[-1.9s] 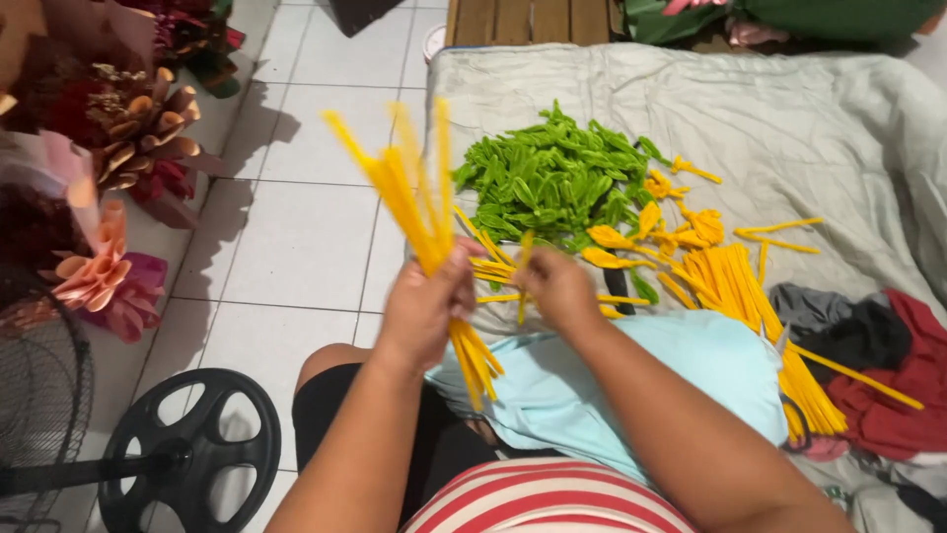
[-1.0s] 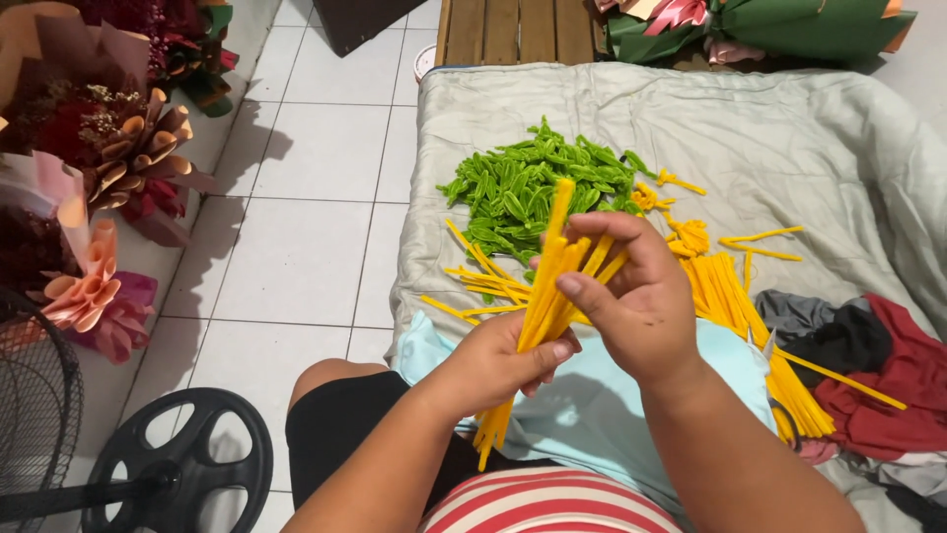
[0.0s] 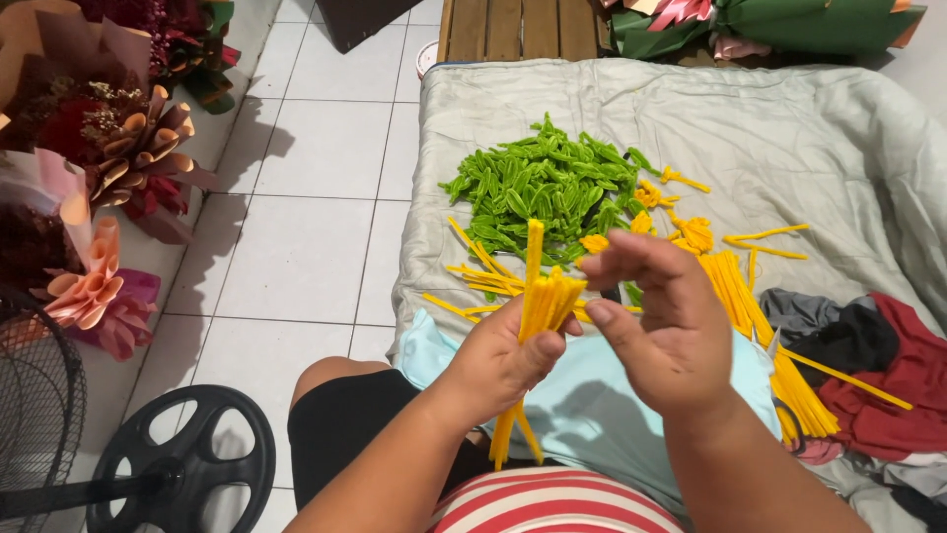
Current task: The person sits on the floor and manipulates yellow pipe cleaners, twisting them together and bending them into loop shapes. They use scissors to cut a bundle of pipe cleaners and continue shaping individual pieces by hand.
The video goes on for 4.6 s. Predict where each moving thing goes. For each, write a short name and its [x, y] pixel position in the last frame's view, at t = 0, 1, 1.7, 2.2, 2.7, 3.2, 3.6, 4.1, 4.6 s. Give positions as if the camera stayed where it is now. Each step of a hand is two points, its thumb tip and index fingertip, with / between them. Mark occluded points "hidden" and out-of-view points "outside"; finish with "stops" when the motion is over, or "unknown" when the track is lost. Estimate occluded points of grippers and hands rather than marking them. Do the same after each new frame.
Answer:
bundle of yellow pipe cleaners: [530, 343] [561, 344] [566, 365] [562, 344] stops
left hand: [554, 333]/[575, 331] [569, 372]/[589, 375] [567, 384]/[580, 384] [564, 360]/[567, 384] [563, 363]/[568, 383] [563, 362]/[569, 390] [569, 362]/[570, 388] [562, 359]/[574, 377] [564, 364]/[588, 369]
right hand: [593, 307]/[620, 240] [597, 349]/[603, 334] [596, 375]/[594, 353] [600, 352]/[603, 316] [597, 355]/[611, 329] [595, 361]/[606, 327] [603, 362]/[629, 341] [594, 358]/[604, 333] [604, 359]/[617, 337]

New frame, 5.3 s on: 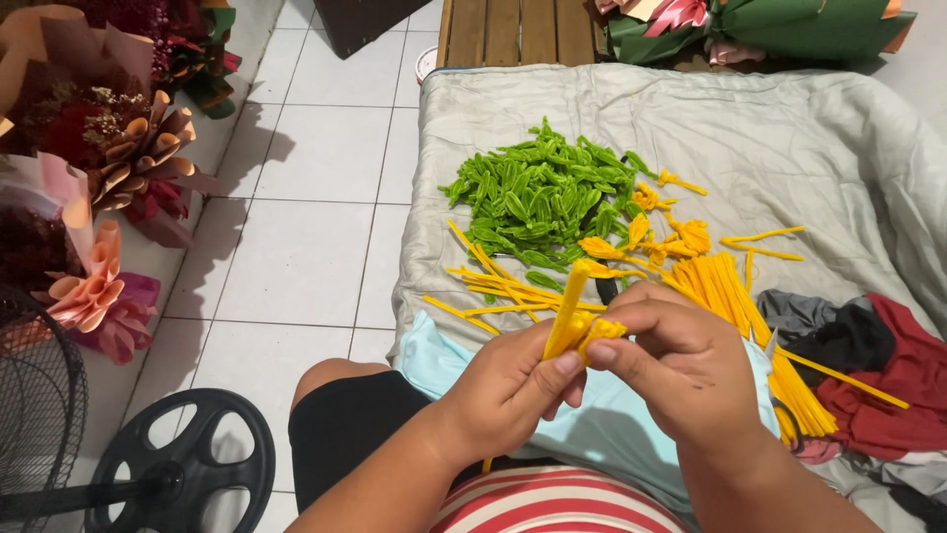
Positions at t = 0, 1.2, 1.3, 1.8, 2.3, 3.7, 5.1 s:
left hand: [573, 355]/[587, 376] [552, 325]/[561, 323] [558, 330]/[566, 319] [561, 330]/[564, 322] [542, 319]/[560, 310] [567, 333]/[553, 318] [498, 311]/[521, 297]
right hand: [594, 347]/[594, 342] [585, 328]/[583, 317] [583, 328]/[582, 319] [577, 329]/[579, 317] [585, 327]/[587, 318] [583, 329]/[579, 316] [605, 311]/[611, 304]

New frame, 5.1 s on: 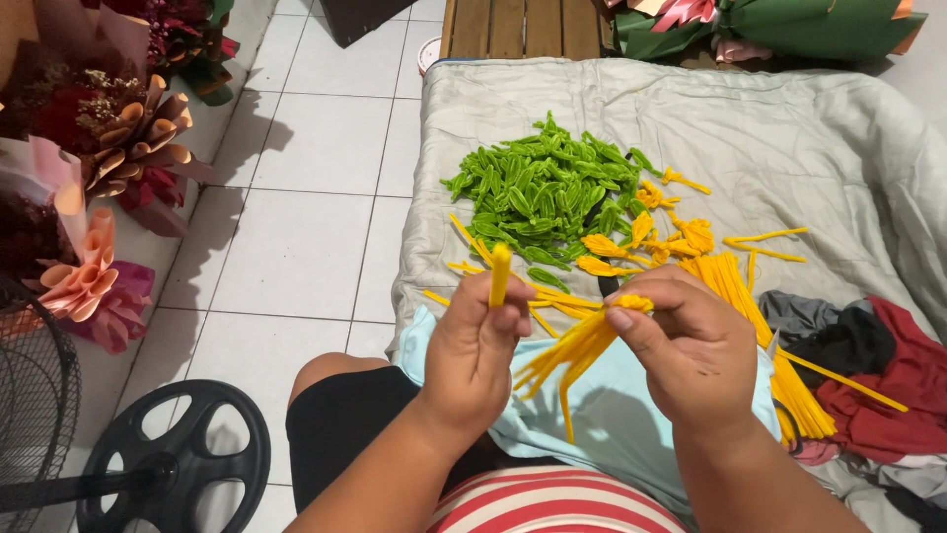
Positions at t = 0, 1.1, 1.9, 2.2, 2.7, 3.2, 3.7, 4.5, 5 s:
bundle of yellow pipe cleaners: [582, 341] [580, 342] [584, 347] [588, 348] [574, 320] [584, 326] [551, 330] [463, 261] [341, 253]
left hand: [506, 310]/[528, 297] [580, 346]/[588, 315] [575, 343]/[585, 325] [567, 343]/[590, 332] [580, 331]/[577, 349] [585, 341]/[576, 372] [553, 278]/[573, 315] [383, 187]/[422, 198] [236, 189]/[282, 194]
right hand: [613, 312]/[619, 305] [606, 325]/[613, 309] [597, 335]/[604, 322] [600, 333]/[600, 319] [592, 324]/[595, 302] [605, 344]/[576, 293] [587, 321]/[584, 234] [525, 343]/[528, 374] [526, 284]/[526, 263]

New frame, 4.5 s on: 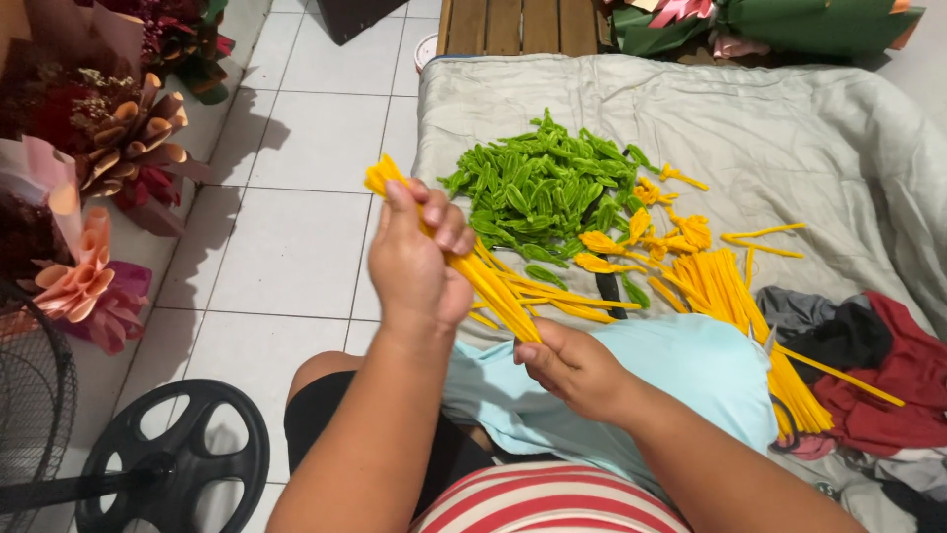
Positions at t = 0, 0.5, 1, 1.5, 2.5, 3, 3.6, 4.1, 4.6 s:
bundle of yellow pipe cleaners: [462, 259] [338, 251] [414, 284] [468, 293] [510, 292] [504, 300] [509, 314] [538, 317] [546, 313]
single yellow pipe cleaner: hidden hidden [554, 303] [534, 236] hidden hidden hidden hidden hidden
left hand: [380, 184]/[419, 195] [231, 187]/[278, 192] [416, 222]/[422, 221] [469, 231]/[491, 243] [507, 258]/[518, 274] [475, 244]/[511, 266] [422, 233]/[461, 235] [533, 313]/[539, 298] [543, 311]/[537, 294]
right hand: [523, 341]/[527, 372] [525, 281]/[525, 261] [517, 330]/[515, 318] [536, 257]/[545, 232] [517, 318]/[518, 305] [518, 308]/[516, 300] [507, 323]/[514, 352] [545, 335]/[554, 359] [553, 343]/[568, 349]

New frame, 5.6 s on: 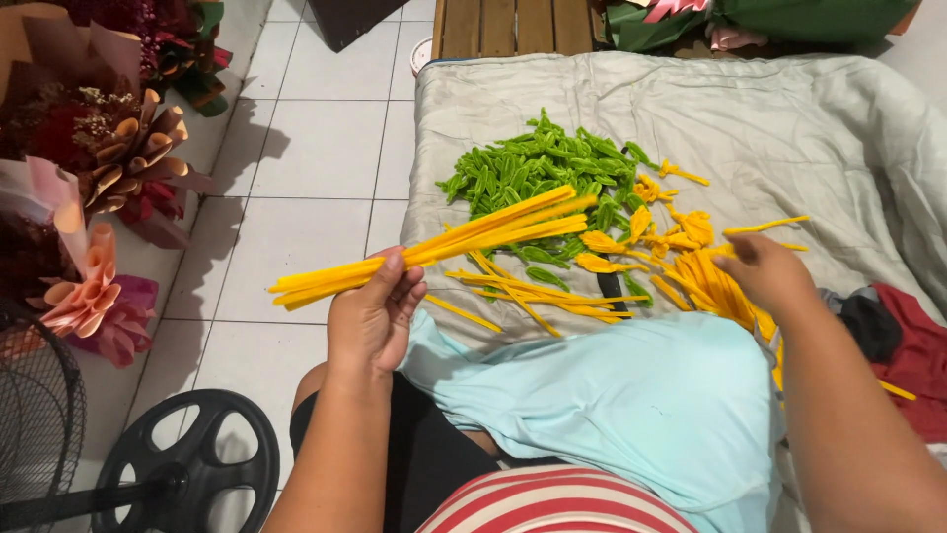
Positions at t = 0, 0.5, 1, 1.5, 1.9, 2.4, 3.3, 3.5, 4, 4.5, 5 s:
bundle of yellow pipe cleaners: [436, 249] [442, 244] [458, 249] [468, 247] [471, 252] [461, 231] [507, 242] [508, 246] [514, 250] stops
black-handled scissors: [782, 392] [782, 392] [782, 392] [778, 423] [796, 472] [717, 421] [550, 314] [553, 314] [549, 313] stops
left hand: [396, 257]/[397, 252] [401, 255]/[404, 250] [420, 256]/[421, 251] [436, 252]/[439, 247] [436, 255]/[439, 248] [434, 237]/[434, 234] [478, 243]/[478, 250] [480, 247]/[482, 255] [488, 250]/[489, 259] stops
right hand: [716, 260]/[728, 237] [751, 390]/[767, 359] [763, 414]/[769, 395] [799, 429]/[806, 420] [800, 452]/[810, 446] unknown

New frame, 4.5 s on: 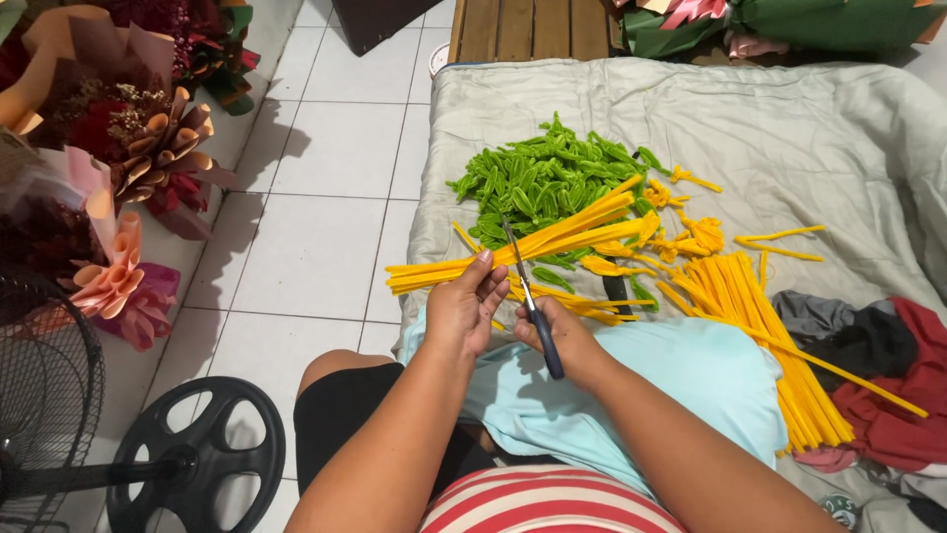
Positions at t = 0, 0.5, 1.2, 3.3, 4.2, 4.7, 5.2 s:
bundle of yellow pipe cleaners: [513, 250] [512, 252] [506, 264] [435, 272] [502, 284] [516, 345] [524, 345]
bunch of short yellow pipe cleaner pieces: hidden hidden hidden [525, 290] [524, 307] [543, 316] [554, 332]
left hand: [489, 251]/[489, 260] [487, 252]/[488, 262] [487, 259]/[487, 271] [460, 288]/[461, 278] [489, 289]/[496, 271] [497, 342]/[508, 339] [517, 368]/[539, 365]
right hand: [515, 324]/[522, 315] [513, 323]/[521, 318] [511, 320]/[529, 343] [937, 389]/[922, 402] [520, 382]/[478, 351] [565, 322]/[554, 296] [555, 318]/[552, 315]

